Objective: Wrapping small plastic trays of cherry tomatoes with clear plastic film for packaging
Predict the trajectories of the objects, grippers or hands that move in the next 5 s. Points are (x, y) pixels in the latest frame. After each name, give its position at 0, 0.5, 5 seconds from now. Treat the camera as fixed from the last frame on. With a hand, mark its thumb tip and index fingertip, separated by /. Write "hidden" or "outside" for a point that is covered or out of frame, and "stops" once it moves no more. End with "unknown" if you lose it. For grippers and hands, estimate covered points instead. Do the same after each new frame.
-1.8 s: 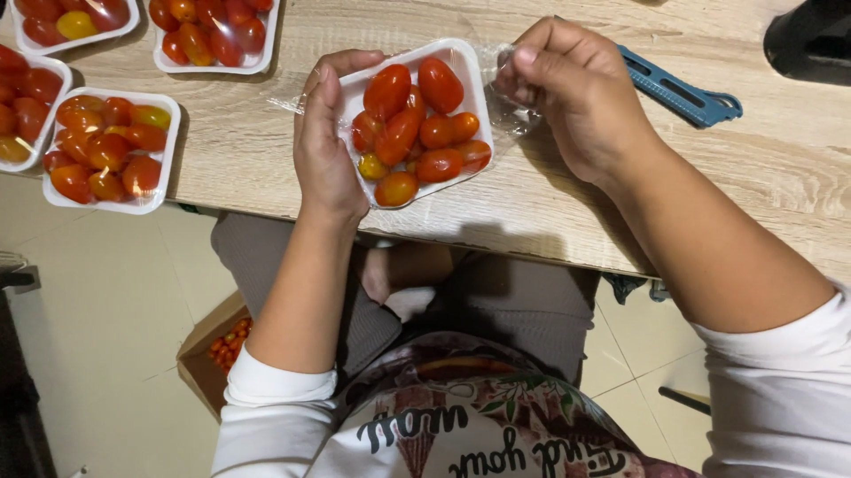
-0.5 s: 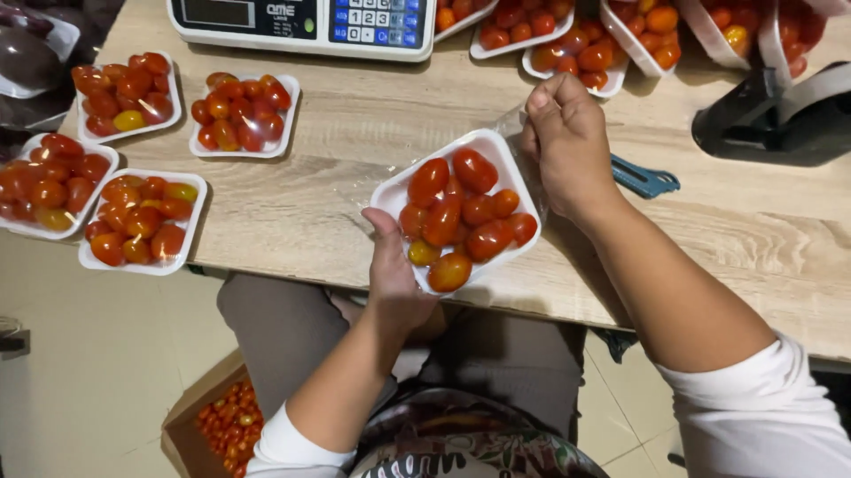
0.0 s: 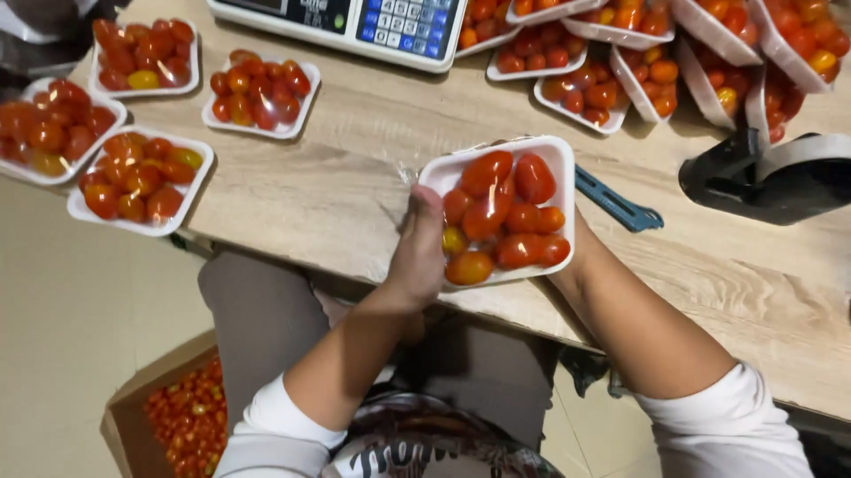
film-wrapped white tray of cherry tomatoes: (496, 212) (499, 220) (461, 157)
left hand: (420, 190)/(460, 169) (407, 206)/(453, 190) (419, 388)/(464, 363)
right hand: (516, 179)/(504, 191) (508, 177)/(476, 191) (501, 193)/(491, 147)

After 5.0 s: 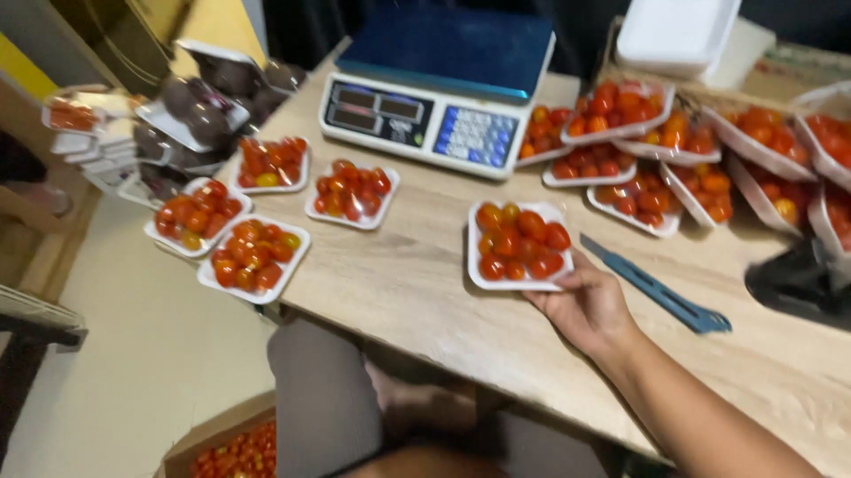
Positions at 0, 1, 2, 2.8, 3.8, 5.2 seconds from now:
film-wrapped white tray of cherry tomatoes: (520, 246) (458, 256) (479, 277) (478, 275) (483, 271) (485, 274)
left hand: (474, 469)/(520, 450) (392, 275)/(427, 256) (418, 267)/(459, 243) (417, 270)/(457, 246) (424, 266)/(462, 247) (417, 268)/(463, 252)
right hand: (557, 280)/(548, 238) (513, 308)/(523, 273) (539, 271)/(544, 272) (547, 275)/(545, 270) (566, 263)/(563, 265) (557, 275)/(560, 275)

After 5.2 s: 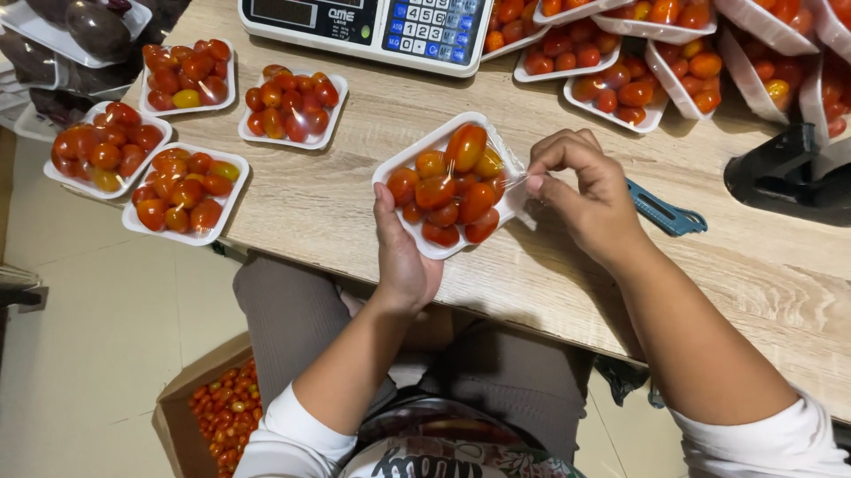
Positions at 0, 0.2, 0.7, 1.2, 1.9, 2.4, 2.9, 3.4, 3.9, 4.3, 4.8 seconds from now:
film-wrapped white tray of cherry tomatoes: (449, 185) (451, 185) (447, 188) (447, 188) (452, 194) (470, 199) (472, 198) stops
left hand: (370, 183)/(423, 161) (368, 183)/(423, 162) (364, 182)/(419, 162) (365, 188)/(410, 155) (371, 190)/(421, 165) (401, 194)/(440, 175) (400, 194)/(437, 168) (397, 197)/(437, 173) (413, 192)/(458, 173) (410, 193)/(461, 175) (401, 197)/(447, 178)
right hand: (529, 179)/(533, 179) (530, 181)/(531, 178) (533, 203)/(530, 177) (588, 152)/(600, 143) (536, 179)/(520, 186) (565, 146)/(562, 152) (569, 138)/(565, 144) (557, 150)/(534, 180) (567, 143)/(550, 143) (568, 140)/(554, 143) (572, 124)/(564, 136)

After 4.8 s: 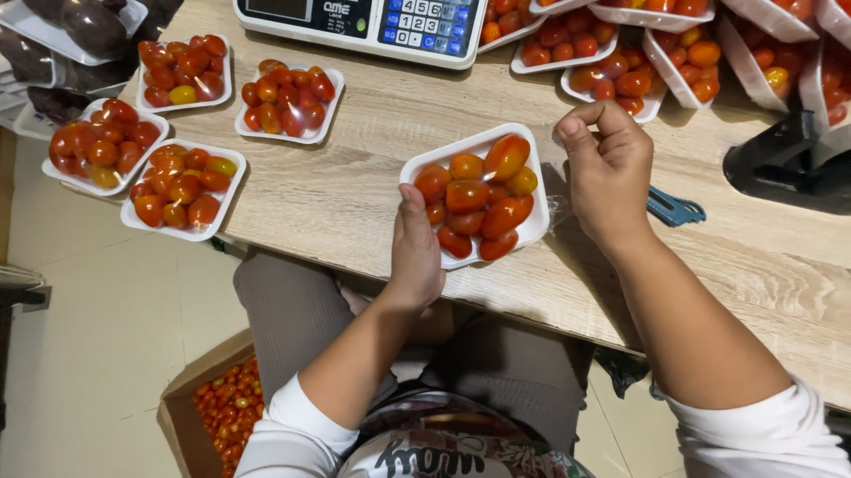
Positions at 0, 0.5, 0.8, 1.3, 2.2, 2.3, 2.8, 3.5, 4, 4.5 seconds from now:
film-wrapped white tray of cherry tomatoes: (473, 195) (477, 197) (482, 204) (487, 205) (434, 173) (436, 173) (440, 176) (455, 195) (439, 20) (372, 156)
left hand: (398, 190)/(444, 171) (392, 179)/(454, 161) (398, 181)/(465, 166) (435, 184)/(462, 170) (363, 172)/(392, 164) (366, 174)/(389, 167) (377, 173)/(407, 163) (375, 176)/(420, 182) (325, 179)/(370, 158) (324, 171)/(354, 142)
right hand: (568, 114)/(560, 126) (536, 132)/(529, 141) (531, 156)/(525, 154) (510, 156)/(507, 136) (514, 160)/(505, 165) (514, 159)/(505, 165) (544, 151)/(517, 124) (512, 167)/(512, 131) outside/(455, 3) (409, 126)/(405, 104)

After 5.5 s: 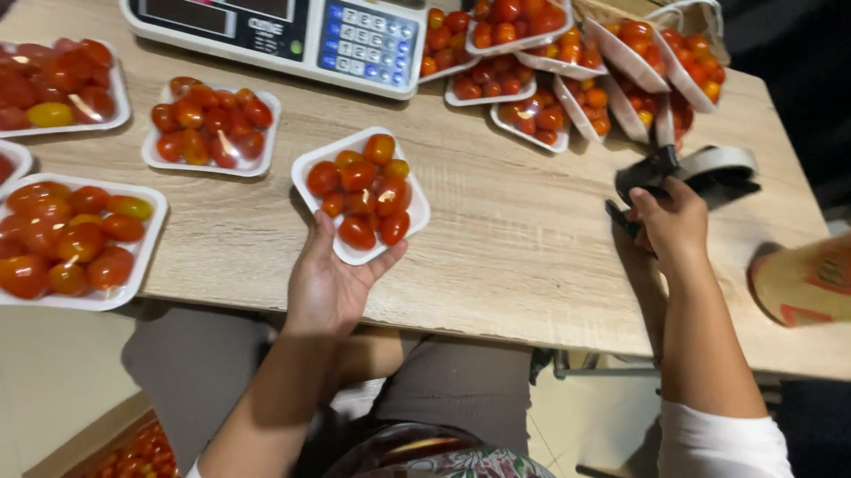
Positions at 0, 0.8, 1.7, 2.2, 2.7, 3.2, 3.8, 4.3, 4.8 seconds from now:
black tape dispenser: (685, 179) (596, 182) (517, 187) stops
blue utility knife: (625, 222) (625, 222) (625, 222) (647, 241) (667, 253) stops
left hand: (322, 213)/(346, 183) (297, 203)/(357, 190) (295, 205)/(357, 191) (304, 208)/(352, 183) (306, 209)/(355, 186) (308, 200)/(366, 189) (300, 206)/(361, 184) (309, 205)/(362, 183) (313, 210)/(370, 184)
right hand: (636, 189)/(641, 187) (597, 231)/(612, 234) (565, 189)/(563, 176) (671, 261)/(673, 258) (719, 266)/(746, 256) (575, 202)/(577, 196) (724, 388)/(741, 382) (693, 377)/(703, 370) (758, 334)/(737, 340)

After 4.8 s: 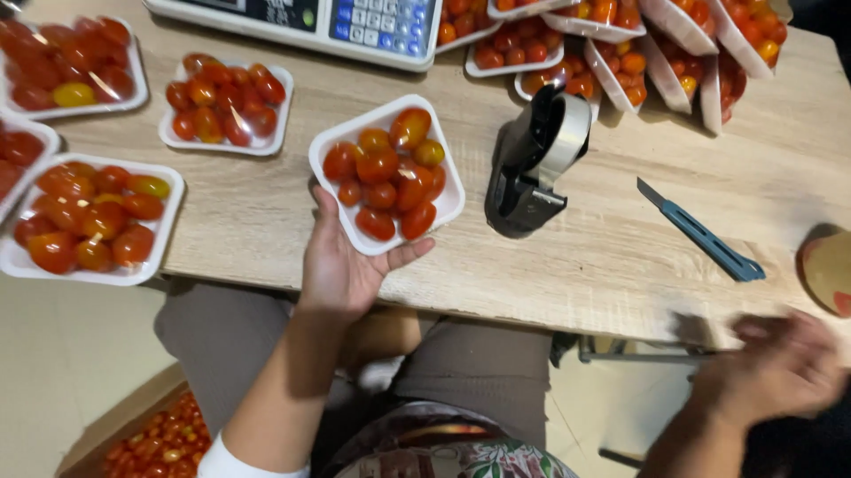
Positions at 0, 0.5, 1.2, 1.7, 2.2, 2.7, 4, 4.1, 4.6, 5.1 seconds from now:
film-wrapped white tray of cherry tomatoes: (386, 173) (389, 165) (427, 223) (418, 214) (424, 201) (404, 191) (400, 185) stops
black tape dispenser: (537, 162) (537, 162) (537, 162) (537, 162) (537, 162) (537, 162) (549, 159) (549, 163) (558, 162) (558, 162)
left hand: (318, 189)/(379, 162) (363, 224)/(352, 171) (454, 278)/(388, 182) (410, 268)/(379, 187) (390, 253)/(423, 183) (424, 241)/(438, 177) (554, 229)/(534, 203) (554, 229)/(535, 203) (559, 229)/(543, 244) (571, 229)/(561, 244)
right hand: (803, 324)/(778, 330) (568, 273)/(561, 262) (572, 274)/(568, 259) (570, 275)/(566, 260) (572, 274)/(567, 262) (566, 269)/(559, 260) (617, 261)/(615, 276) (609, 302)/(602, 315) (558, 328)/(543, 320) (558, 321)/(542, 316)

